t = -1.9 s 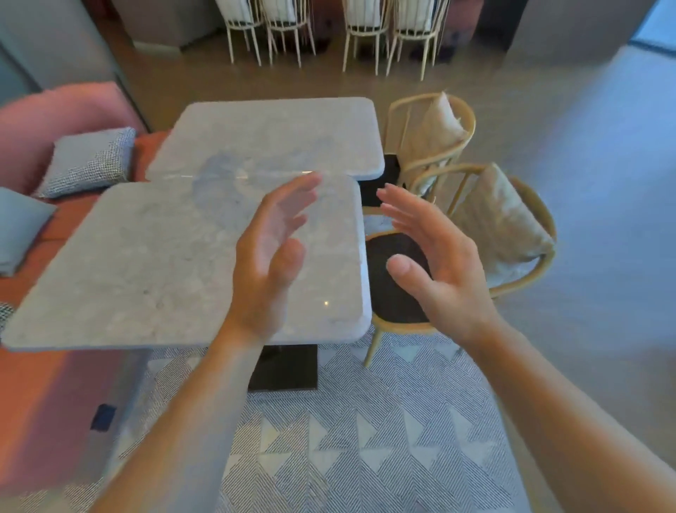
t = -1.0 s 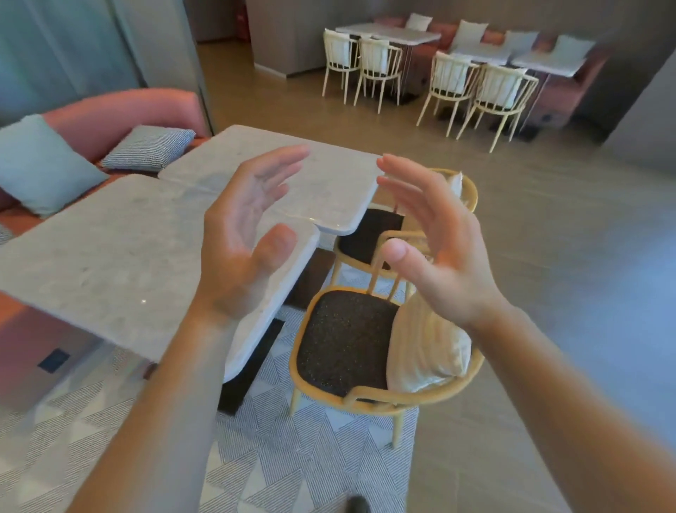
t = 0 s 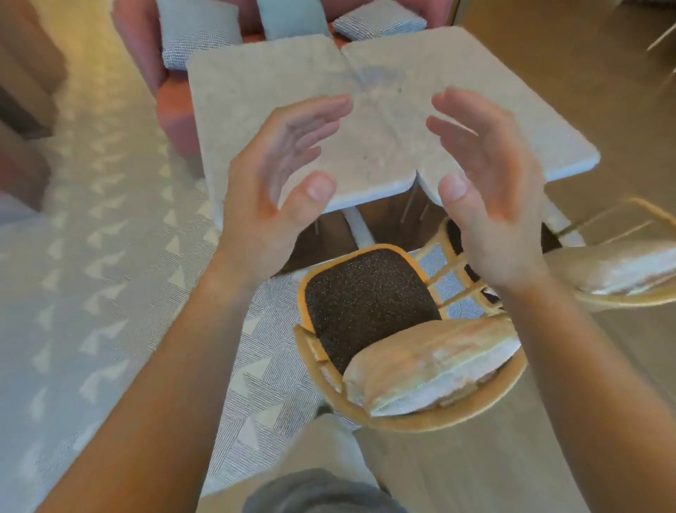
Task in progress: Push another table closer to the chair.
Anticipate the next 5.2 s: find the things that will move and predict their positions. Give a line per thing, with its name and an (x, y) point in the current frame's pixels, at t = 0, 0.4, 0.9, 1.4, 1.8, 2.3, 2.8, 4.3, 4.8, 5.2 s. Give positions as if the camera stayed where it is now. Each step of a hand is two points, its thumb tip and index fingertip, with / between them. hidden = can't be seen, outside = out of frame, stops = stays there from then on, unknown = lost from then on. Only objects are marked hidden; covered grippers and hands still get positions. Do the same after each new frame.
grey marble table: (290, 111) (290, 111) (290, 111) (290, 111) (301, 157) (303, 153) (304, 158) (343, 182) (423, 159) (423, 159)
left hand: (326, 152)/(340, 103) (331, 125)/(331, 108) (296, 163)/(310, 165) (288, 197)/(297, 202) (293, 194)/(296, 193) (297, 194)/(295, 195) (299, 198)/(297, 200) (306, 221)/(305, 221) (361, 211)/(363, 208) (646, 224)/(611, 192)
right hand: (439, 159)/(440, 109) (402, 126)/(397, 103) (372, 139)/(362, 151) (373, 174)/(364, 183) (367, 174)/(363, 174) (366, 175)/(365, 178) (369, 180)/(367, 183) (381, 201)/(379, 203) (424, 195)/(405, 211) outside/(653, 212)

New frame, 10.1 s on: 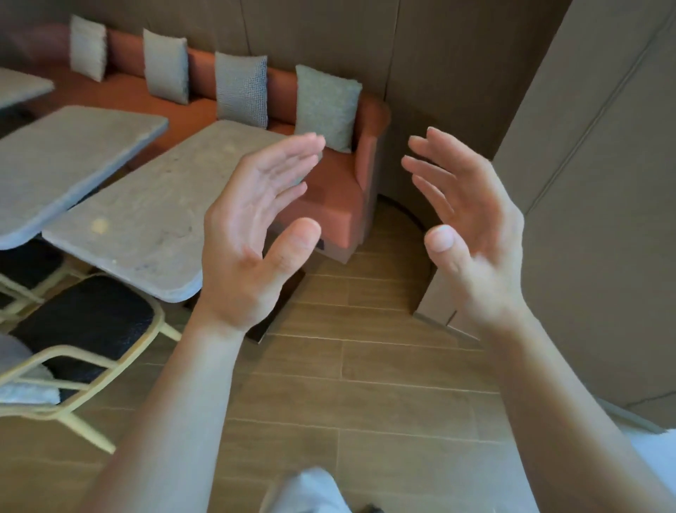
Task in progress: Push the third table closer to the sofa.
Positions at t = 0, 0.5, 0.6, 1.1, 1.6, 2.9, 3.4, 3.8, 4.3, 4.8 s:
grey marble table: (180, 203) (180, 203) (180, 203) (180, 203) (180, 203) (209, 196) (201, 189) (198, 186) stops
left hand: (317, 202)/(307, 136) (314, 98)/(295, 89) (316, 85)/(297, 79) (336, 111)/(312, 112) (295, 166)/(273, 168) (275, 206)/(242, 197) (270, 200)/(236, 192) (268, 196)/(234, 189) (267, 192)/(233, 185) (266, 190)/(233, 184)
right hand: (431, 204)/(431, 131) (366, 93)/(357, 75) (359, 81)/(348, 68) (361, 99)/(335, 94) (307, 155)/(291, 151) (280, 201)/(259, 184) (273, 194)/(251, 180) (269, 192)/(249, 179) (268, 188)/(247, 175) (269, 185)/(246, 174)

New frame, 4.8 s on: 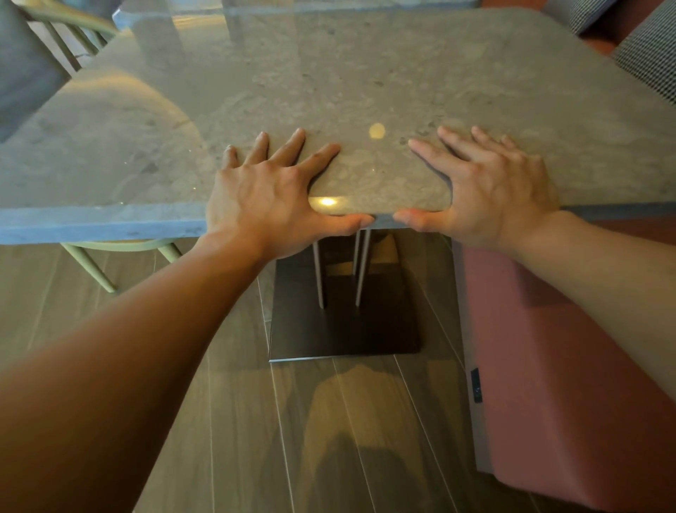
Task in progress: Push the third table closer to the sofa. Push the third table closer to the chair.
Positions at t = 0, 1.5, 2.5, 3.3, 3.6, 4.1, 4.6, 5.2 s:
grey marble table: (343, 95) (359, 85) (364, 79) (357, 85) (330, 93) (326, 93) (335, 92) (335, 92)
left hand: (372, 216)/(336, 132) (404, 191)/(359, 118) (414, 182)/(367, 112) (286, 194)/(249, 133) (219, 205)/(191, 129) (224, 208)/(197, 128) (176, 89)/(162, 63) unknown
right hand: (395, 210)/(413, 140) (422, 184)/(430, 121) (432, 171)/(436, 112) (284, 215)/(295, 143) (170, 229)/(203, 134) (178, 226)/(222, 136) (135, 122)/(206, 84) unknown

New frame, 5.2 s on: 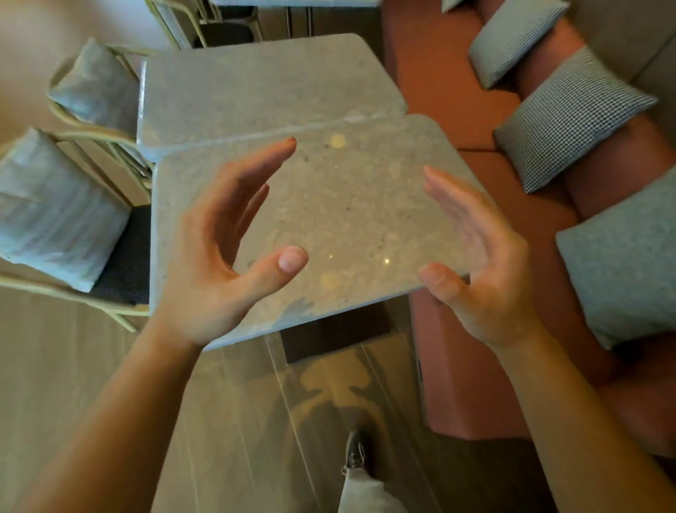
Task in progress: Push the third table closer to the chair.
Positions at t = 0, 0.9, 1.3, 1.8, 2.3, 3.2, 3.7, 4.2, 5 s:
grey marble table: (322, 217) (322, 217) (322, 217) (322, 217) (322, 217) (322, 217) (322, 217) (313, 231) (311, 238)
left hand: (305, 238)/(291, 157) outside outside outside outside outside (132, 177)/(149, 198) (175, 179)/(190, 190) (173, 183)/(187, 188)
right hand: (424, 253)/(425, 180) outside/(133, 137) outside/(11, 60) outside outside outside (135, 236)/(157, 254) (179, 243)/(188, 240) (176, 241)/(189, 241)

